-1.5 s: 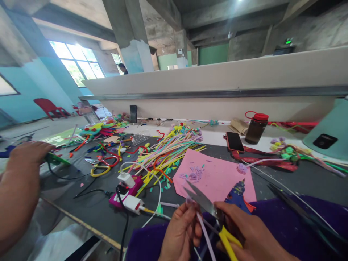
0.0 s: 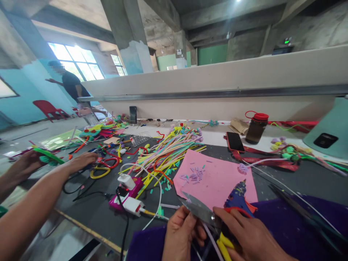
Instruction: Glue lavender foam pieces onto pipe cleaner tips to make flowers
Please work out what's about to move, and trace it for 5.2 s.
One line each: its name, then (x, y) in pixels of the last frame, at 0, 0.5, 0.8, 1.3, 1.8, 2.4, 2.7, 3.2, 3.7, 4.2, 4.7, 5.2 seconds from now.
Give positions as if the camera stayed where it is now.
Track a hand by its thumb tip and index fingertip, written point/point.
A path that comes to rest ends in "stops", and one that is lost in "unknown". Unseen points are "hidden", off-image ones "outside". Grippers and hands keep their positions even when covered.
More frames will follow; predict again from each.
scissors with yellow and red handles: (214, 220) (214, 220) (213, 220) (212, 220) (212, 221) (213, 221) (214, 221) (215, 220) (216, 220) (227, 212) (226, 215) (226, 216)
lavender pipe cleaner with foam flower: (211, 238) (214, 240) (214, 241) (214, 242) (214, 242) (216, 244) (215, 243) (214, 242) (215, 244) (208, 240) (195, 243) (192, 250)
left hand: (198, 210)/(200, 212) (198, 215)/(197, 217) (197, 214)/(198, 216) (196, 212)/(199, 217) (195, 213)/(198, 219) (196, 215)/(198, 222) (195, 214)/(197, 219) (197, 212)/(198, 218) (197, 212)/(199, 221) (193, 212)/(195, 217) (188, 214)/(192, 220) (185, 227)/(189, 231)
right hand: (237, 244)/(216, 210) (237, 241)/(216, 210) (237, 242)/(218, 213) (235, 238)/(216, 212) (238, 239)/(217, 213) (238, 240)/(217, 211) (238, 242)/(218, 213) (241, 237)/(218, 211) (237, 237)/(218, 212) (239, 236)/(223, 207) (237, 241)/(223, 208) (237, 240)/(223, 207)

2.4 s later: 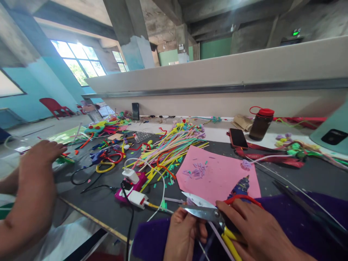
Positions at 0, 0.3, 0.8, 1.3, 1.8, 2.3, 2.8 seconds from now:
scissors with yellow and red handles: (216, 215) (217, 214) (217, 213) (219, 214) (230, 206) (230, 209) (229, 209)
lavender pipe cleaner with foam flower: (219, 236) (217, 235) (217, 235) (217, 236) (211, 232) (198, 235) (195, 241)
left hand: (199, 208)/(201, 215) (198, 207)/(200, 212) (199, 205)/(201, 212) (200, 206)/(202, 215) (195, 206)/(198, 211) (191, 207)/(195, 213) (188, 219)/(192, 224)
right hand: (240, 233)/(220, 206) (241, 235)/(220, 207) (243, 231)/(220, 205) (240, 231)/(220, 206) (241, 230)/(226, 201) stops

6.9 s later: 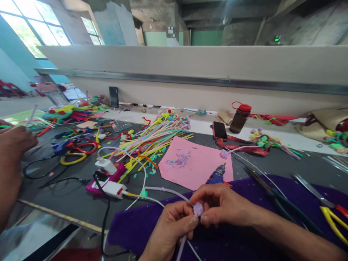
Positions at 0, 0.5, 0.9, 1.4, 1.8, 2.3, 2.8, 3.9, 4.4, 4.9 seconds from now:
lavender pipe cleaner with foam flower: (184, 239) (186, 238) (182, 235) (178, 229) (181, 231) (186, 238) (188, 237) (168, 228) (163, 229) (145, 241)
left hand: (197, 218)/(193, 226) (199, 216)/(194, 223) (192, 210)/(188, 218) (185, 203)/(183, 211) (186, 201)/(187, 208) (195, 211)/(196, 220) (195, 209)/(198, 218) (174, 192)/(176, 198) (169, 191)/(172, 196) (149, 200)/(153, 202)
right hand: (201, 225)/(190, 207) (202, 215)/(195, 207) (204, 204)/(197, 195) (206, 207)/(207, 214) (205, 205)/(204, 212) (201, 217)/(192, 204) (200, 214)/(192, 208) unknown

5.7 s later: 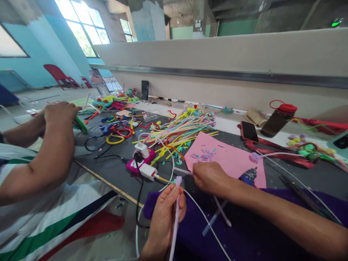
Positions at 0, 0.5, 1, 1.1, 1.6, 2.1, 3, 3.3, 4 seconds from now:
lavender pipe cleaner with foam flower: (176, 220) (191, 210) (195, 194) (186, 197) (193, 207) (193, 208) (210, 220) (210, 211) (197, 198)
plain lavender pipe cleaner: (215, 199) (229, 189) (253, 175) (271, 174) (207, 148) (183, 144) (187, 143) stops
left hand: (180, 188)/(182, 192) (183, 185)/(184, 187) (174, 164)/(176, 164) (171, 165)/(172, 164) (195, 176)/(196, 180) (196, 182)/(194, 187) (223, 195)/(221, 201) (210, 182)/(210, 184) (195, 172)/(195, 173)
right hand: (198, 176)/(196, 176) (225, 168)/(222, 168) (250, 158)/(249, 164) (261, 152)/(258, 154) (219, 127)/(216, 128) (188, 135)/(189, 135) (222, 196)/(217, 190) (255, 165)/(245, 160) (260, 195)/(261, 188)

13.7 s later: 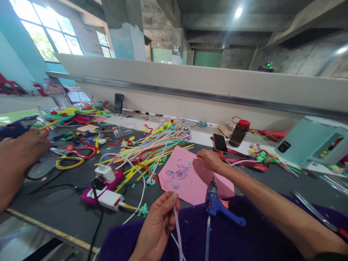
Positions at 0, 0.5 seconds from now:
right hand: (198, 160)/(198, 157) (194, 167)/(193, 169)

